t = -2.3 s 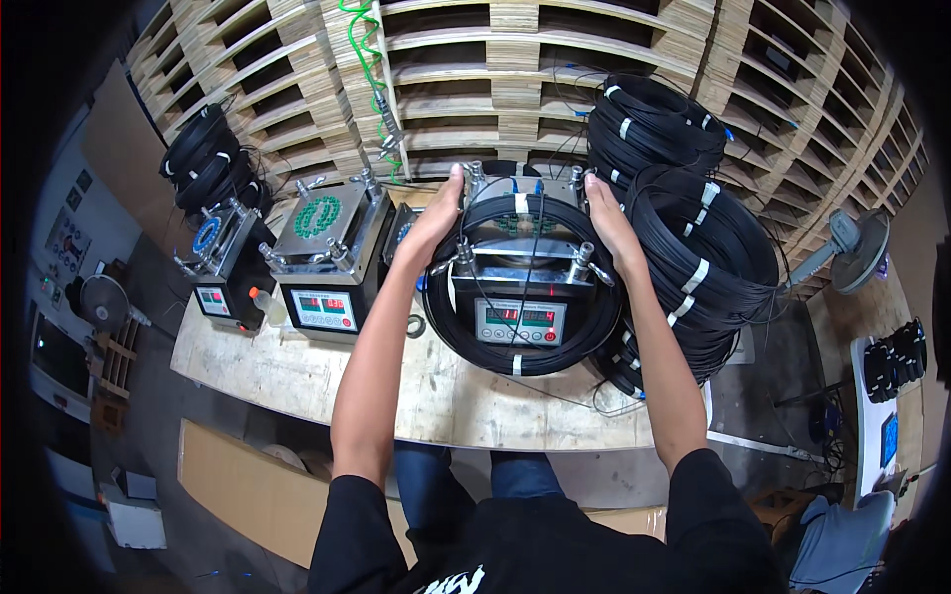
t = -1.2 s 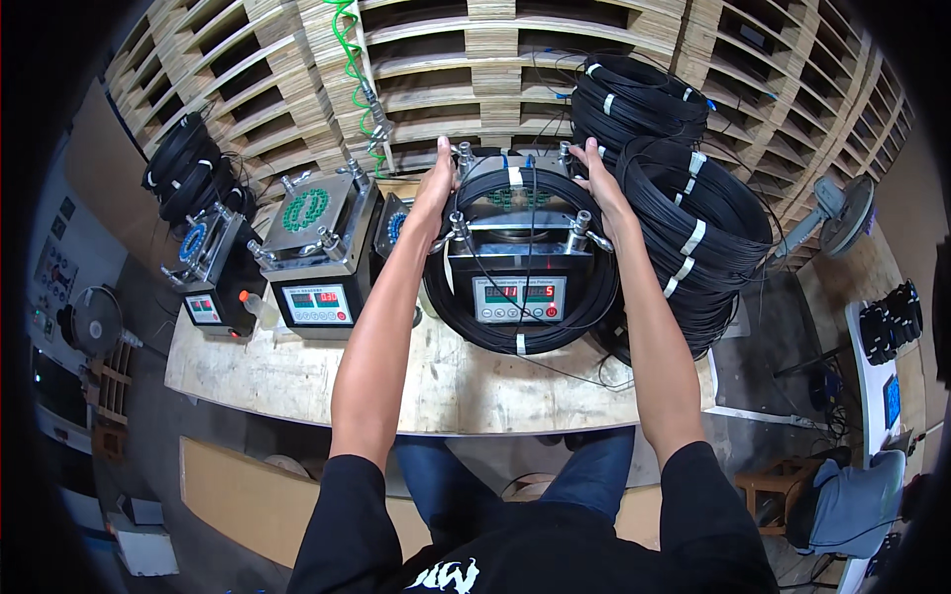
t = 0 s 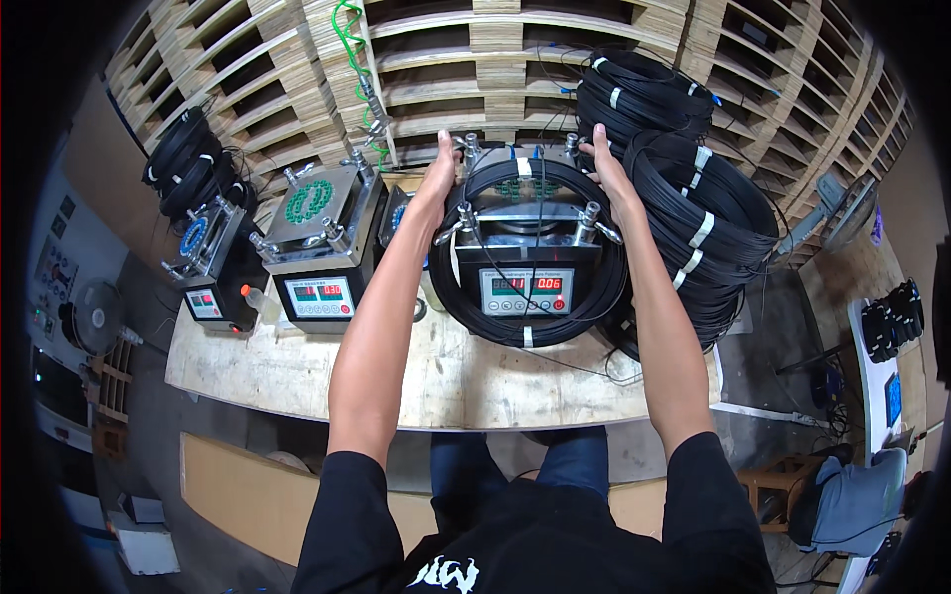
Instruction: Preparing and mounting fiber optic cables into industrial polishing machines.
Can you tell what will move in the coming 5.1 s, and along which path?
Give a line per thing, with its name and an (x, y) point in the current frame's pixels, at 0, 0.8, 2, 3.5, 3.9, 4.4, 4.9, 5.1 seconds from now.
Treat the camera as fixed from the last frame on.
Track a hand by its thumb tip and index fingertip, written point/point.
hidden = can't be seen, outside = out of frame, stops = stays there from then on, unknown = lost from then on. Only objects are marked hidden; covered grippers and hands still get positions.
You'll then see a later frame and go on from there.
left hand: (441, 129)/(458, 156) (424, 124)/(439, 141) (456, 117)/(450, 126) (460, 124)/(463, 140) (456, 128)/(452, 137) (460, 127)/(452, 136) (468, 126)/(450, 130) (463, 127)/(446, 130)
right hand: (600, 121)/(582, 142) (599, 118)/(578, 126) (584, 123)/(579, 125) (591, 126)/(589, 135) (583, 124)/(578, 134) (578, 128)/(579, 139) stops

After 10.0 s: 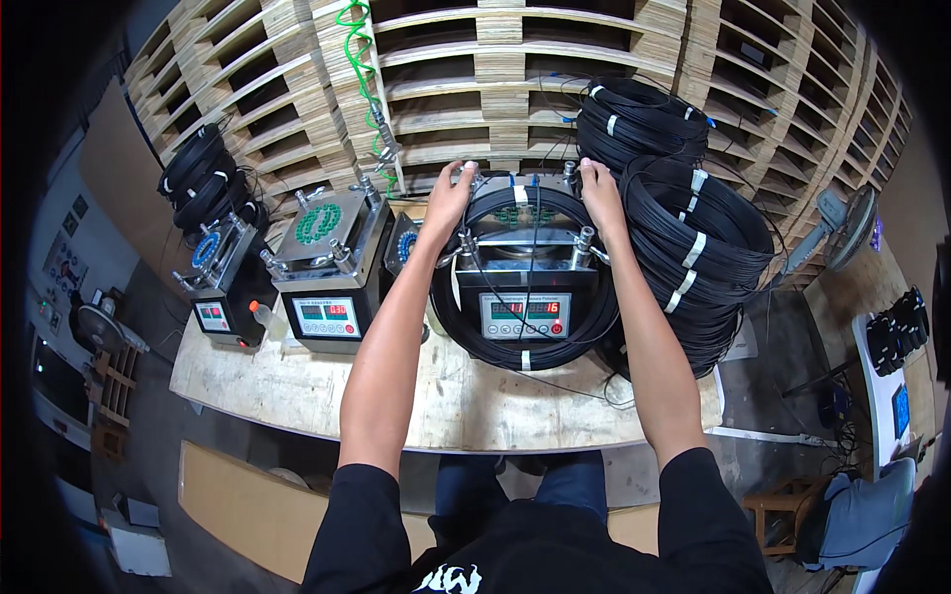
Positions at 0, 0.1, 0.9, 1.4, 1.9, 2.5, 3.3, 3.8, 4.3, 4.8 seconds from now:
left hand: (471, 165)/(458, 164) (469, 163)/(457, 165) (469, 162)/(456, 165) (463, 157)/(459, 162) (461, 154)/(458, 158) (452, 153)/(453, 167) (410, 159)/(447, 168) (419, 157)/(444, 168) stops
right hand: (585, 159)/(584, 165) (582, 161)/(580, 166) (580, 160)/(578, 162) (590, 154)/(583, 161) (593, 154)/(580, 162) (592, 154)/(580, 163) (613, 150)/(589, 157) (599, 149)/(586, 153) (597, 150)/(585, 154) (585, 153)/(573, 163)

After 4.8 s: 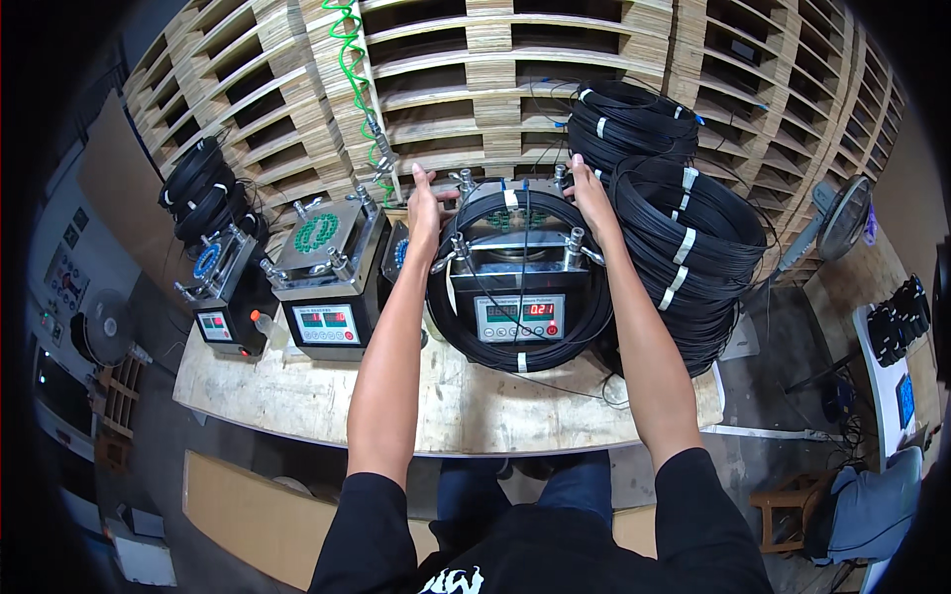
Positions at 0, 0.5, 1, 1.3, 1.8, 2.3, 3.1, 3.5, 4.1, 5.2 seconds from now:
left hand: (416, 164)/(436, 173) (417, 165)/(442, 177) (428, 165)/(450, 190) (419, 168)/(425, 180) (439, 164)/(443, 173) (420, 164)/(441, 185) (415, 165)/(449, 190) (413, 171)/(424, 185) (424, 169)/(439, 184) (434, 165)/(441, 180)
right hand: (574, 155)/(564, 166) (578, 153)/(568, 162) (583, 152)/(579, 160) (577, 154)/(570, 160) (573, 157)/(575, 155) (594, 150)/(594, 153) (594, 150)/(595, 150) (580, 151)/(583, 152) (577, 153)/(579, 153) (590, 152)/(589, 157)

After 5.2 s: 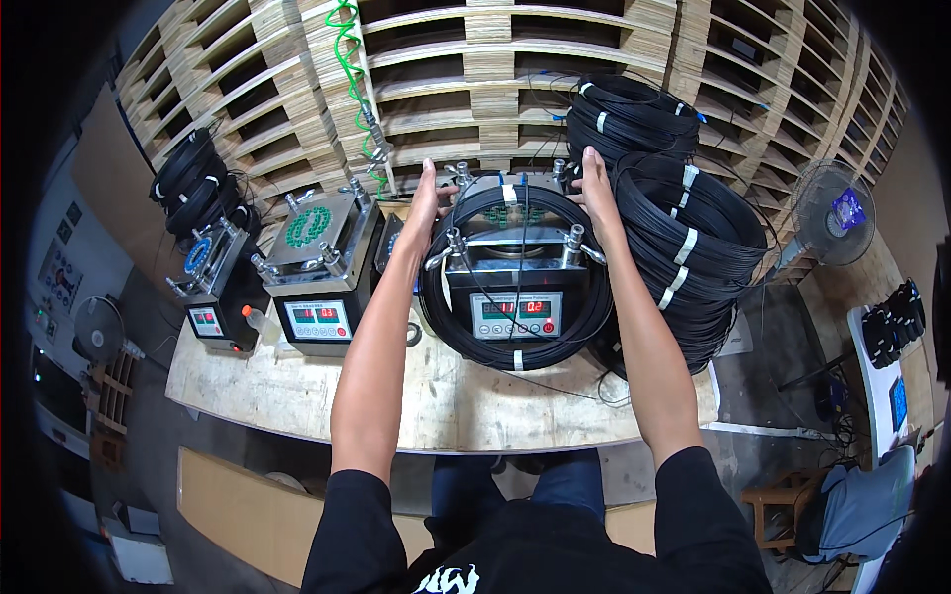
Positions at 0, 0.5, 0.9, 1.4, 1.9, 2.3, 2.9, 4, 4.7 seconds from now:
right hand: (588, 147)/(586, 151) (582, 147)/(582, 147) (571, 150)/(581, 145) (582, 147)/(583, 146) (573, 149)/(573, 151) (577, 149)/(582, 149) (572, 150)/(571, 150) (567, 153)/(574, 151) (564, 152)/(573, 150)

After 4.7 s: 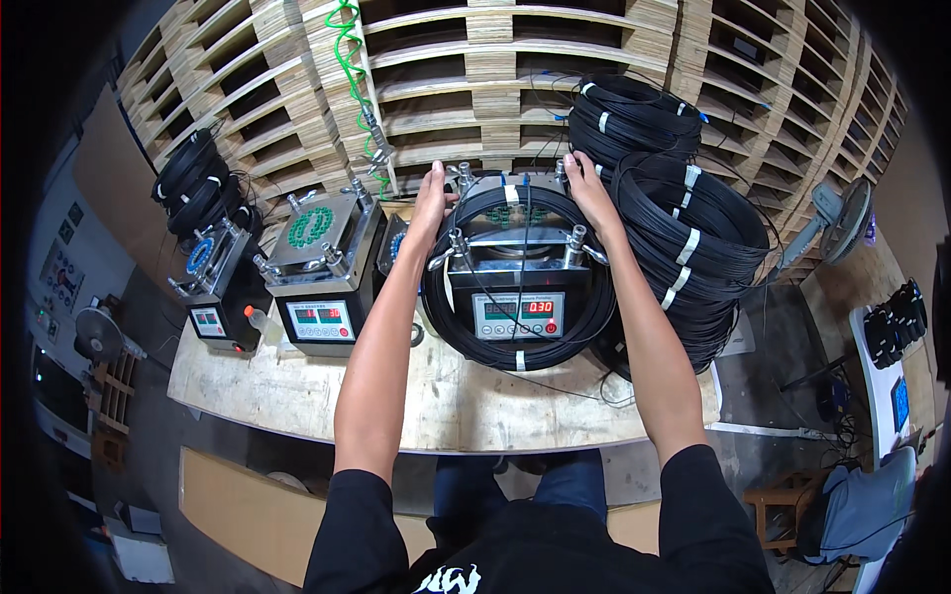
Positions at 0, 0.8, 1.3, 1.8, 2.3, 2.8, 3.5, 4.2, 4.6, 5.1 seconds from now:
left hand: (436, 162)/(441, 173) (449, 169)/(460, 186) (451, 168)/(466, 194) (456, 170)/(466, 191) (450, 167)/(457, 173) (458, 167)/(458, 177) (452, 247)/(440, 234) (447, 259)/(433, 248) (453, 259)/(442, 255) (469, 280)/(445, 225)
right hand: (568, 154)/(577, 152) (565, 157)/(573, 168) (564, 164)/(568, 168) (540, 166)/(540, 173) (545, 171)/(551, 161) (560, 185)/(564, 177) (573, 182)/(579, 173) (571, 185)/(572, 175) (571, 188)/(571, 178) (587, 202)/(586, 184)

